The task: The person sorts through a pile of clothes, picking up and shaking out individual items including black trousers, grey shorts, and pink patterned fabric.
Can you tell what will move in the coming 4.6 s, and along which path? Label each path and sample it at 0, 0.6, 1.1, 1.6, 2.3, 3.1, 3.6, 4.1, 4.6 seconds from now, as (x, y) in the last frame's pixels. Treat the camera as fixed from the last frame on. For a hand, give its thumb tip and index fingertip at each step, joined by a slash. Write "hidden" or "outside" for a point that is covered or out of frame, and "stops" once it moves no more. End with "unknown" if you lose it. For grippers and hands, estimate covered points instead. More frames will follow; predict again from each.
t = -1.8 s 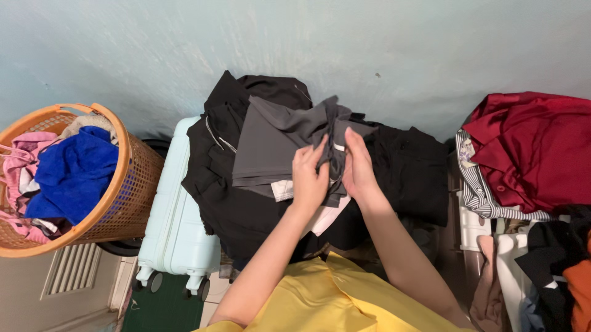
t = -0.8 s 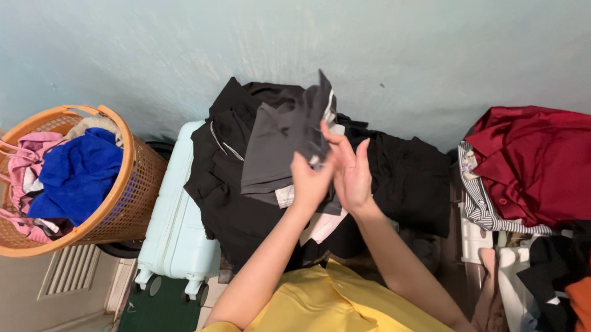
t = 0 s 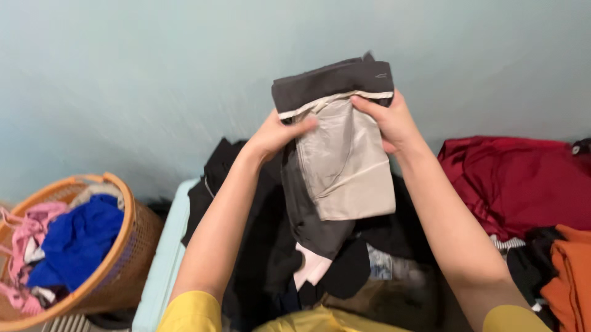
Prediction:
grey shorts with white lining: (334, 148) (297, 204) (306, 197) (309, 202) (408, 201) (401, 213) stops
pink and white striped garment: (312, 266) (312, 266) (312, 266) (312, 266) (312, 266) (312, 266) (313, 214) (299, 219) (293, 205)
left hand: (316, 116)/(306, 84) (284, 238)/(282, 187) (294, 171)/(268, 149) (318, 175)/(309, 162) (384, 179)/(372, 169) (321, 215)/(307, 184) (272, 210)/(254, 183) (269, 209)/(250, 185) (260, 210)/(244, 189)
right hand: (354, 96)/(357, 78) (329, 238)/(328, 206) (320, 191)/(329, 186) (331, 193)/(328, 190) (427, 185)/(455, 169) (374, 191)/(380, 182) (308, 220)/(313, 201) (307, 221)/(322, 201) (289, 220)/(287, 198)

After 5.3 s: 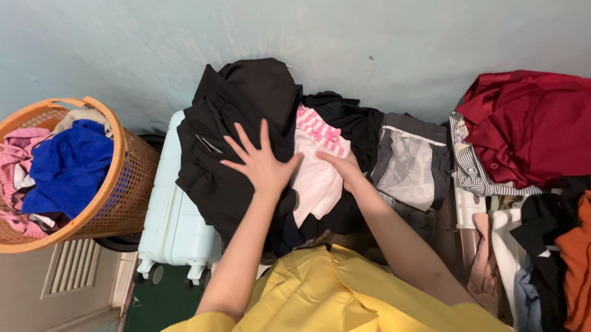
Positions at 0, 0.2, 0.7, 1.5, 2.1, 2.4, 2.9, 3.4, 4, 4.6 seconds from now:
pink and white striped garment: (318, 164) (313, 163) (292, 149) (359, 147) (326, 150) (326, 153) (313, 144) (316, 152) (319, 156) (354, 148)
left hand: (301, 157)/(264, 119) (291, 150)/(260, 115) (261, 148)/(245, 123) (274, 155)/(258, 126) (280, 140)/(291, 137) (304, 166)/(283, 140) (286, 122)/(278, 110) (288, 143)/(278, 131) (300, 119)/(306, 132) (314, 136)/(305, 125)
right hand: (319, 155)/(329, 145) (309, 156)/(323, 138) (276, 156)/(299, 130) (389, 123)/(385, 108) (307, 216)/(299, 177) (327, 173)/(337, 157) (318, 180)/(322, 169) (319, 153)/(333, 150) (299, 160)/(314, 138) (359, 134)/(358, 109)

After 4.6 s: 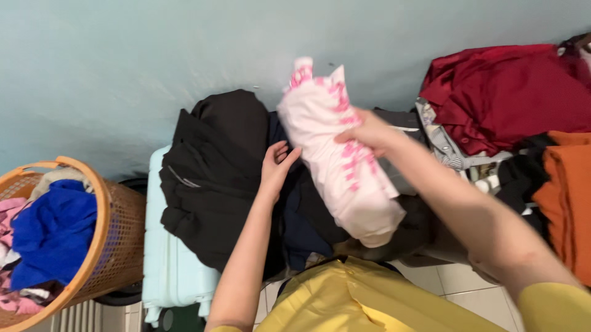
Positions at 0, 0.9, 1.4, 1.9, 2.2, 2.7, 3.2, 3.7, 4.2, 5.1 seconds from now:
pink and white striped garment: (338, 155) outside (590, 83) (498, 86) stops
black trousers with dark button: (235, 127) (235, 127) (235, 127) (235, 127) (235, 127) (284, 135) (314, 161) (331, 179) (326, 169) (328, 161)
black trousers with brass button: (207, 196) (207, 196) (207, 196) (207, 196) (207, 196) (261, 174) (260, 180) (250, 180) (263, 173) (261, 181)
left hand: (298, 151)/(286, 142) (435, 82)/(469, 80) (471, 131)/(444, 122) (426, 124)/(402, 104) (326, 132)/(308, 110) (269, 175)/(217, 182) (283, 172)/(246, 160) (304, 171)/(289, 157) (259, 143)/(249, 142) (229, 185)/(205, 158)
right hand: (339, 140)/(333, 116) (540, 11)/outside (533, 40)/(546, 22) (500, 59)/(507, 45) (333, 125)/(332, 107) (285, 123)/(304, 116) (336, 143)/(341, 134) (358, 153)/(374, 144) (349, 152)/(364, 133) (337, 160)/(355, 135)

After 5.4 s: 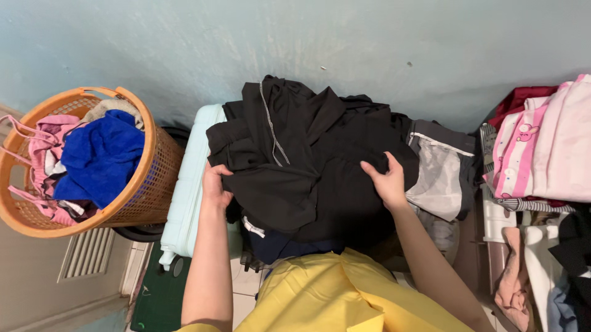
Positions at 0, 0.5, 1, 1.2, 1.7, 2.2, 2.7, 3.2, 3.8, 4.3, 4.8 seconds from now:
black trousers with dark button: (353, 168) (354, 169) (362, 181) (361, 175) (344, 177) (348, 170) (349, 173) (348, 172) (360, 174) (357, 168) (349, 164)
black trousers with brass button: (268, 166) (264, 164) (260, 175) (260, 175) (260, 175) (260, 175) (260, 175) (260, 175) (260, 175) (256, 178) (268, 177)
left hand: (229, 173)/(222, 142) (228, 147)/(227, 137) (340, 162)/(335, 135) (348, 151)/(337, 136) (306, 131)/(306, 131) (289, 117)/(290, 113) (321, 144)/(322, 126) (299, 135)/(280, 114) (339, 148)/(339, 138) (283, 154)/(264, 137) (261, 157)/(261, 161)
right hand: (363, 164)/(370, 153) (382, 175)/(380, 160) (398, 158)/(397, 141) (396, 130)/(403, 117) (383, 149)/(378, 134) (417, 140)/(425, 118) (376, 138)/(383, 127) (403, 135)/(391, 132) (407, 145)/(396, 142) (411, 148)/(397, 145) (387, 139)/(390, 125)

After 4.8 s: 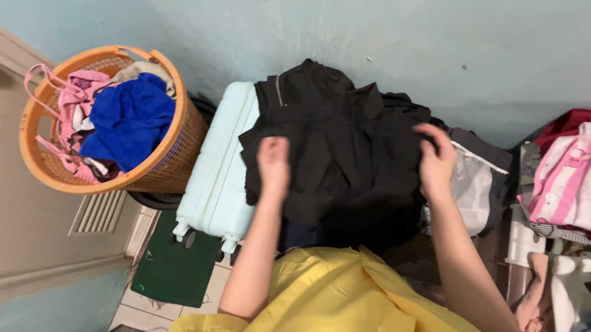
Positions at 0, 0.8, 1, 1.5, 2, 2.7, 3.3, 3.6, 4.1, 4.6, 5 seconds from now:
black trousers with dark button: (379, 161) (372, 216) (372, 216) (372, 216) (372, 216) (372, 216) (377, 180) (373, 176) (392, 178) (390, 168) (367, 167)
black trousers with brass button: (305, 161) (316, 158) (332, 153) (347, 159) (340, 154) (342, 156) (317, 125) (303, 128) (313, 127) stops
left hand: (285, 142)/(284, 145) (272, 105)/(270, 102) (280, 108)/(282, 100) (296, 165)/(309, 115) (253, 127)/(265, 112) (245, 98)/(253, 81) (336, 141)/(326, 128) (285, 122)/(267, 111) (358, 134)/(353, 112) (358, 115)/(345, 100) (325, 134)/(322, 101)
right hand: (420, 142)/(426, 128) (404, 137)/(409, 143) (439, 124)/(443, 131) (424, 139)/(430, 144) (435, 149)/(439, 150) (423, 150)/(426, 148) (437, 170)/(439, 160) (435, 180)/(434, 170) (463, 175)/(457, 167) (484, 152)/(474, 150) (346, 167)/(353, 144)

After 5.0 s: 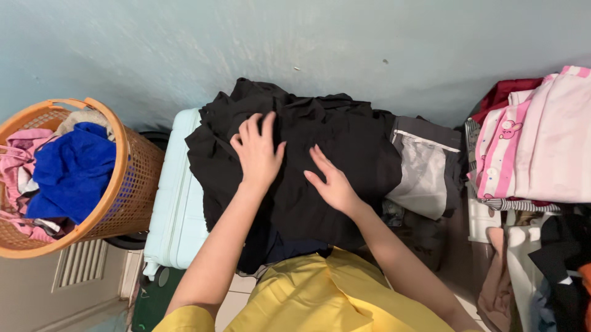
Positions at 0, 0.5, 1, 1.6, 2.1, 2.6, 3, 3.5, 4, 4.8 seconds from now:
black trousers with dark button: (328, 171) (329, 175) (312, 170) (315, 174) (327, 176) (338, 168) (328, 165) (331, 162) (316, 133) (352, 129)
left hand: (282, 145)/(269, 115) (286, 126)/(280, 117) (263, 130)/(254, 106) (264, 136)/(259, 129) (276, 148)/(271, 131) (299, 139)/(275, 105) (273, 114)/(276, 102) (318, 118)/(332, 70) (304, 75)/(304, 57) (247, 132)/(228, 96)
right hand: (310, 174)/(314, 150) (322, 157)/(328, 126) (356, 143)/(358, 137) (360, 148)/(363, 146) (370, 166)/(376, 148) (380, 143)/(394, 129) (376, 135)/(368, 124) (350, 128)/(349, 123) (338, 153)/(368, 125) (394, 95)/(386, 72)

